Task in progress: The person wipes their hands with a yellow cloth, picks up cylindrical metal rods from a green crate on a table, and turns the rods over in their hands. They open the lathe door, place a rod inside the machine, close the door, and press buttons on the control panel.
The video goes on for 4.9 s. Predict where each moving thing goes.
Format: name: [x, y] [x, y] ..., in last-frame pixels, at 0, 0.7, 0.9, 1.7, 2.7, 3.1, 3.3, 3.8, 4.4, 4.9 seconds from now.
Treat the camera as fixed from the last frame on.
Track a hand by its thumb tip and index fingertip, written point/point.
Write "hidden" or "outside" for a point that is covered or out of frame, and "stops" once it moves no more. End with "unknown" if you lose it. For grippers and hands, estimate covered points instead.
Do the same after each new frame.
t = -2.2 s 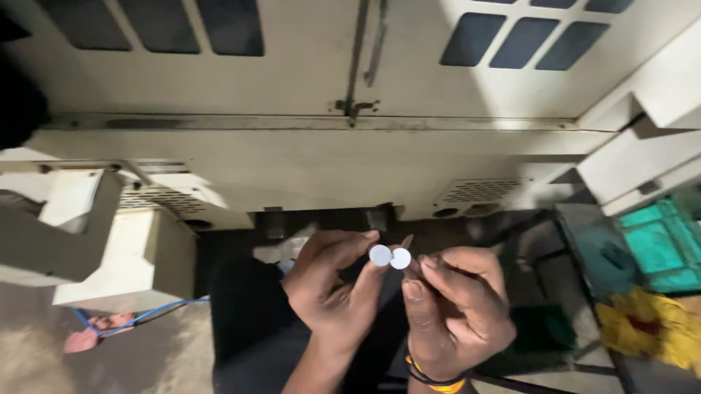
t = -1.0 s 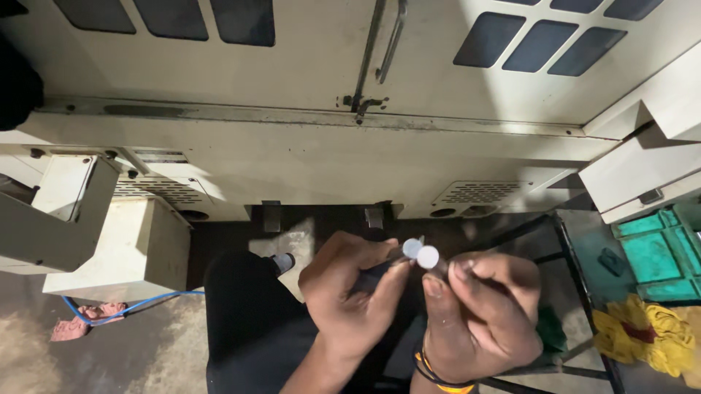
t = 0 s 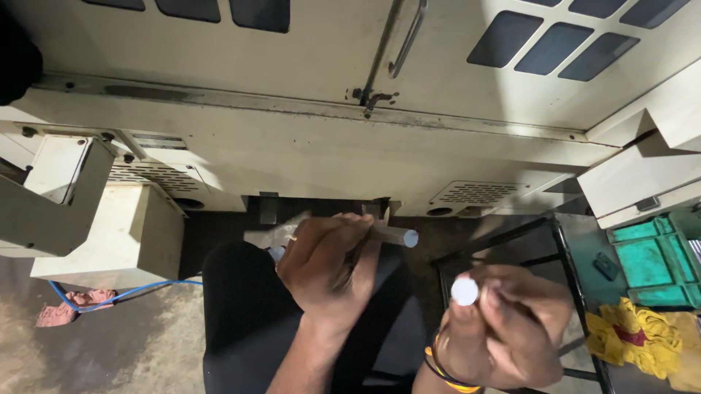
cylindrical metal rod: [372, 231] [371, 229] [373, 227] [360, 227] [361, 222] [361, 226] [361, 224] [357, 224] [362, 225] [389, 237]
cylindrical metal rod: [471, 298] [446, 238] [495, 262] [469, 289] [471, 279] [470, 287] [406, 257] [404, 251] [447, 292] [427, 262]
left hand: [371, 224]/[364, 222] [363, 223]/[360, 221] [364, 220]/[361, 219] [349, 211]/[347, 215] [358, 207]/[357, 214] [357, 212]/[358, 215] [362, 215]/[360, 219] [355, 215]/[357, 216] [363, 214]/[362, 214] [388, 238]/[391, 210]
right hand: [458, 287]/[480, 286] [446, 249]/[464, 240] [477, 264]/[492, 257] [456, 284]/[476, 269] [448, 282]/[472, 278] [446, 284]/[466, 274] [418, 268]/[438, 263] [411, 267]/[426, 259] [431, 291]/[450, 283] [431, 275]/[449, 265]

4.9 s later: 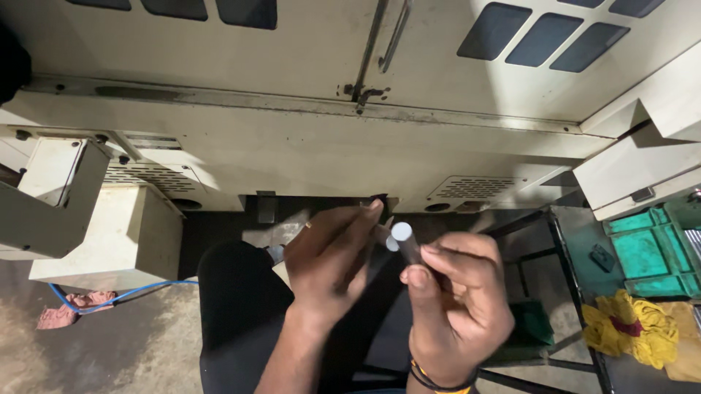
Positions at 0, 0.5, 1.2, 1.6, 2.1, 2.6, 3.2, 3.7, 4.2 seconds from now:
cylindrical metal rod: [376, 231] [377, 226] [385, 228] [372, 229] [360, 217] [372, 228] [375, 228] [381, 229] [418, 285]
cylindrical metal rod: [413, 254] [427, 257] [430, 243] [467, 289] [391, 224] [428, 243] [441, 248] [393, 231] [539, 320]
left hand: [376, 232]/[376, 204] [373, 229]/[376, 201] [382, 226]/[382, 202] [378, 224]/[375, 206] [373, 224]/[371, 209] [382, 225]/[379, 211] [383, 226]/[380, 214] [389, 238]/[388, 219] [426, 306]/[430, 277]
right hand: [417, 267]/[434, 257] [424, 270]/[441, 261] [453, 272]/[458, 257] [432, 300]/[445, 280] [408, 239]/[418, 233] [417, 252]/[425, 248] [425, 261]/[433, 257] [406, 242]/[416, 239] [475, 314]/[499, 260]

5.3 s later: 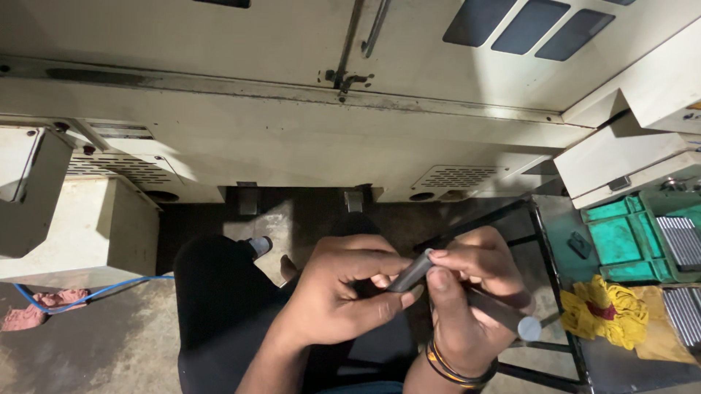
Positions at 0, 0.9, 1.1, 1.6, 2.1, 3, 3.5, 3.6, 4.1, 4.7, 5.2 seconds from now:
cylindrical metal rod: [403, 281] [355, 255] [337, 249] [330, 250] [324, 233] [300, 204] [304, 201] [308, 203] [332, 224] [343, 227] [332, 213]
cylindrical metal rod: [495, 309] [451, 253] [433, 260] [412, 257] [445, 140] [384, 173] [398, 163] [399, 169] [415, 195] [404, 203] [386, 203]
left hand: [404, 303]/[416, 272] [355, 277]/[363, 249] [338, 267]/[338, 248] [329, 273]/[341, 240] [330, 259]/[318, 240] [311, 214]/[301, 194] [318, 220]/[306, 206] [324, 224]/[313, 210] [342, 242]/[330, 226] [349, 252]/[343, 227] [346, 226]/[335, 201]
right hand: [428, 270]/[442, 258] [401, 235]/[409, 225] [380, 248]/[394, 211] [362, 240]/[374, 230] [466, 125]/[454, 107] [345, 177]/[349, 175] [373, 161]/[386, 175] [376, 169]/[387, 177] [389, 190]/[394, 195] [391, 214]/[408, 190] [367, 213]/[386, 202]

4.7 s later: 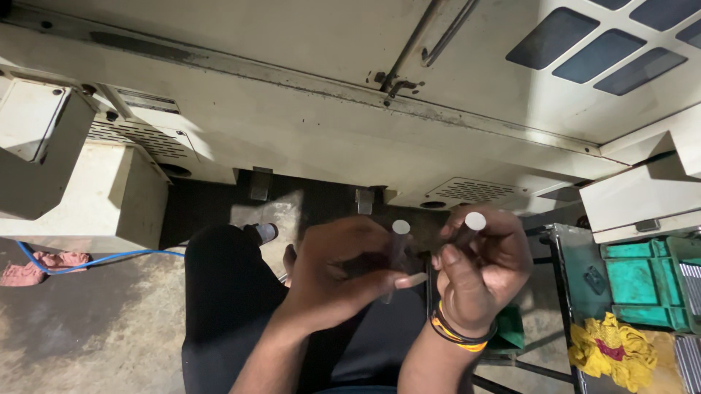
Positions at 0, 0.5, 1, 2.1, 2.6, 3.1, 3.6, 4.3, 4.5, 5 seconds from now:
cylindrical metal rod: [396, 252] [384, 233] [377, 232] [365, 226] [367, 227] [361, 219] [364, 224] [367, 225] [371, 218] [375, 218]
cylindrical metal rod: [464, 236] [444, 233] [474, 252] [400, 225] [412, 229] [437, 250] [437, 289] [405, 228] [437, 253] [424, 242]
left hand: [400, 279]/[397, 252] [396, 249]/[389, 222] [392, 242]/[385, 214] [376, 244]/[372, 217] [376, 244]/[369, 213] [371, 236]/[362, 217] [372, 240]/[367, 221] [379, 238]/[377, 220] stops
right hand: [450, 246]/[470, 223] [424, 241]/[442, 230] [443, 250]/[462, 237] [394, 236]/[415, 223] [393, 228]/[410, 216] [410, 247]/[436, 232] [428, 272]/[440, 241] [405, 231]/[431, 199] [433, 258]/[469, 221] [442, 210]/[424, 206]

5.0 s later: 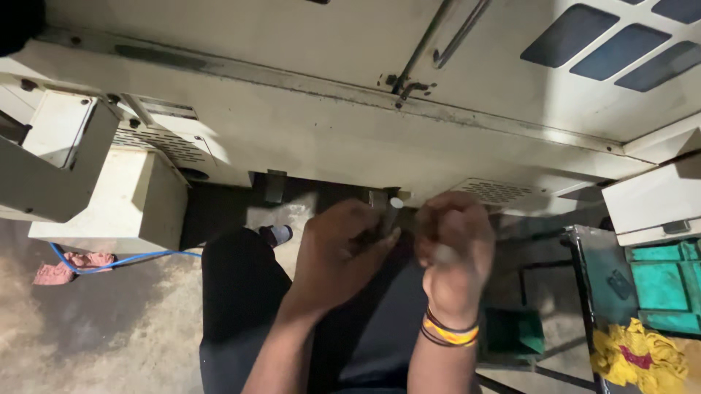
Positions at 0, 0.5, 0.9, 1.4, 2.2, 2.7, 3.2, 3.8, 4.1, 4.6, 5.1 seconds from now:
cylindrical metal rod: [437, 246] [417, 244] [399, 232] [394, 236] [457, 253] [426, 228] [418, 219] [437, 235] [417, 237] [416, 235] [422, 239]
left hand: [389, 239]/[385, 222] [387, 241]/[390, 221] [390, 239]/[393, 219] [387, 243]/[393, 221] [391, 239]/[394, 221] [394, 239]/[397, 221] [390, 235]/[391, 219] [385, 234]/[389, 216] [379, 233]/[392, 214] [391, 225]/[383, 213] [387, 228]/[383, 214]
right hand: [455, 214]/[437, 210] [448, 202]/[437, 208] [422, 193]/[422, 199] [415, 192]/[417, 197] [466, 199]/[453, 208] [422, 192]/[432, 194] [425, 185]/[432, 191] [444, 197]/[446, 203] [431, 194]/[435, 202] stops

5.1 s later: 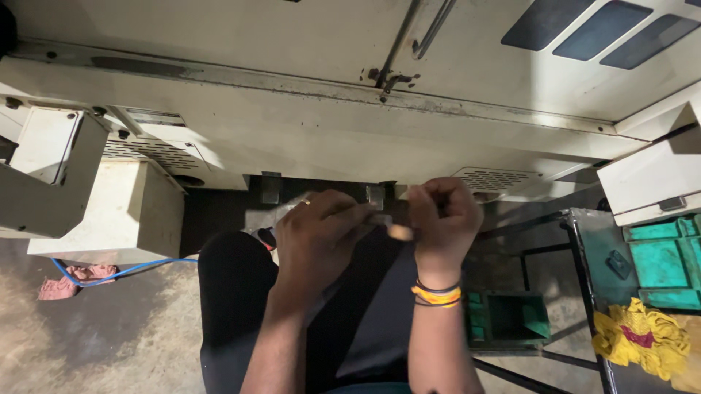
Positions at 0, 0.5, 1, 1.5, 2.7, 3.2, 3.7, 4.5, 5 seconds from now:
cylindrical metal rod: [368, 219] [365, 220] [371, 226] [357, 217] [348, 207] [342, 207] [327, 207] [320, 207] [320, 205]
cylindrical metal rod: [411, 231] [399, 226] [405, 234] [385, 224] [380, 220] [377, 212] [373, 220] [364, 222] [360, 220]
left hand: [374, 222]/[369, 209] [375, 222]/[367, 208] [365, 225]/[372, 215] [366, 230]/[361, 210] [337, 223]/[354, 201] [331, 217]/[344, 199] [324, 213]/[337, 192] [316, 209]/[328, 192] [318, 205]/[326, 189]
right hand: [413, 189]/[420, 195] [414, 188]/[421, 191] [409, 192]/[415, 196] [397, 185]/[403, 193] [392, 188]/[376, 197] [366, 223]/[379, 203] [369, 228]/[381, 210] [357, 225]/[371, 211] [354, 225]/[366, 210]

